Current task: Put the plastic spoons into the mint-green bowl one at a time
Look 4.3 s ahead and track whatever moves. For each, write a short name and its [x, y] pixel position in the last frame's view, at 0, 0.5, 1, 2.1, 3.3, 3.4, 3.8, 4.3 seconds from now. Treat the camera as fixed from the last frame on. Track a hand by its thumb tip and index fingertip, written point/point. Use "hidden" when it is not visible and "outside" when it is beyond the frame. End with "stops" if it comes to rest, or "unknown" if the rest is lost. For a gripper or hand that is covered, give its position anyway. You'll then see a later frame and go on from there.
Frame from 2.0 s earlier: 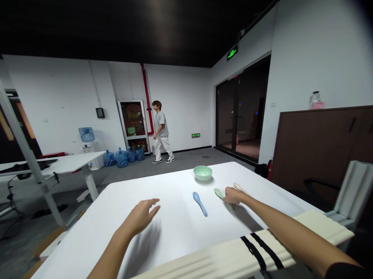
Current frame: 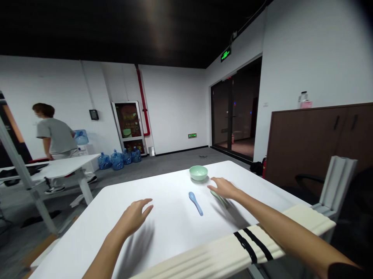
beige plastic spoon: [234, 187] [234, 187] [238, 188] [198, 173] [200, 177] stops
right hand: [208, 188]/[210, 180] [232, 184]/[237, 184] [240, 195]/[242, 191] [200, 174]/[203, 172] [210, 185]/[212, 179] [211, 189]/[213, 182] stops

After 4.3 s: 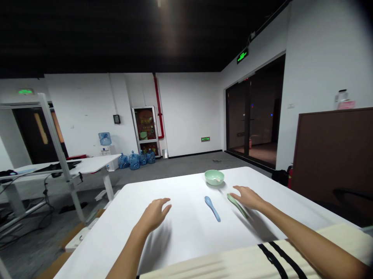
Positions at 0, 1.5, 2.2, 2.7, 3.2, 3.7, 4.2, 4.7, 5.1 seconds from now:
beige plastic spoon: [216, 181] [213, 177] [212, 176] [212, 180] [211, 193] [214, 197] [216, 202] stops
right hand: [231, 193]/[233, 187] [213, 179]/[218, 181] [210, 177]/[216, 180] [213, 185]/[219, 190] [214, 199]/[217, 203] [217, 202]/[220, 205] [219, 207]/[222, 209] [221, 210]/[223, 211] [221, 210]/[222, 211]

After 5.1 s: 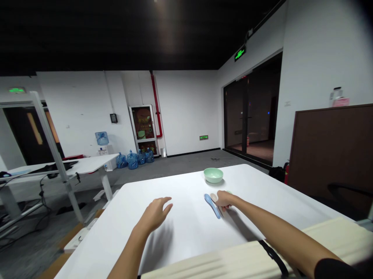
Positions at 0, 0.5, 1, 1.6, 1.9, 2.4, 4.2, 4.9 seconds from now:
blue plastic spoon: [212, 205] [212, 204] [221, 195] [233, 185] [248, 190] [253, 195] stops
right hand: [220, 208]/[222, 208] [211, 201]/[216, 202] unknown

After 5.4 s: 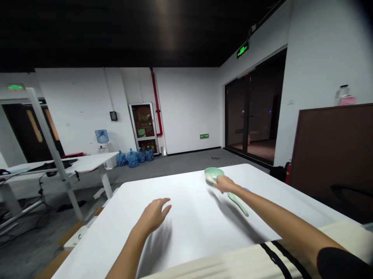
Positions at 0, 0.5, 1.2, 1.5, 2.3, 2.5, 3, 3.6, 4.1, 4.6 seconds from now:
beige plastic spoon: [213, 181] [215, 176] [215, 178] [215, 178] [215, 178] [215, 178] [215, 178] [214, 177] [216, 172] [227, 190]
right hand: [216, 187]/[220, 190] [212, 176]/[217, 173] [213, 173]/[218, 175] [217, 185]/[219, 179] [223, 195]/[223, 188] [223, 195]/[224, 189] [216, 173]/[219, 174] [216, 179]/[217, 178] [219, 174]/[220, 173] [230, 193]/[232, 193]

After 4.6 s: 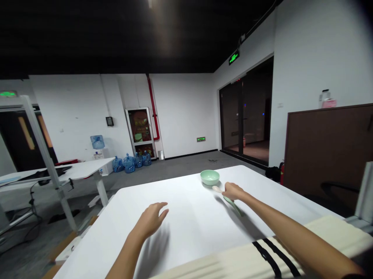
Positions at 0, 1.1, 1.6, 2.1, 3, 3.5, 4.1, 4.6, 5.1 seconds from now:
beige plastic spoon: [221, 191] [224, 202] [227, 207] stops
mint-green plastic spoon: [234, 205] [234, 205] [231, 202] [228, 195] [202, 209] stops
right hand: [224, 194]/[227, 194] [228, 208]/[227, 205] [231, 200]/[232, 196] [229, 198]/[230, 197] [207, 213]/[209, 214] [206, 213]/[208, 212] [204, 197]/[209, 203] [203, 194]/[209, 199] [214, 189]/[215, 182]

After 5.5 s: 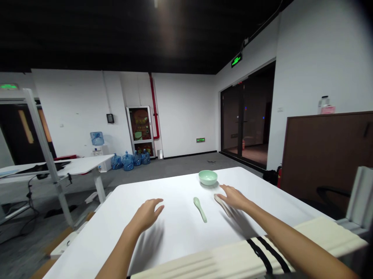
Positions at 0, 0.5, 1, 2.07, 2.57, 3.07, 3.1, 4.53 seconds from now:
beige plastic spoon: [222, 204] [222, 204] [222, 204] [222, 204] [222, 204] [219, 203] [219, 203] [203, 174]
right hand: [219, 195]/[220, 187] [219, 194]/[220, 186] [219, 194]/[221, 187] [219, 196]/[221, 190] [218, 201]/[226, 202] [223, 210]/[226, 207] [223, 210]/[226, 207] [207, 175]/[212, 180]

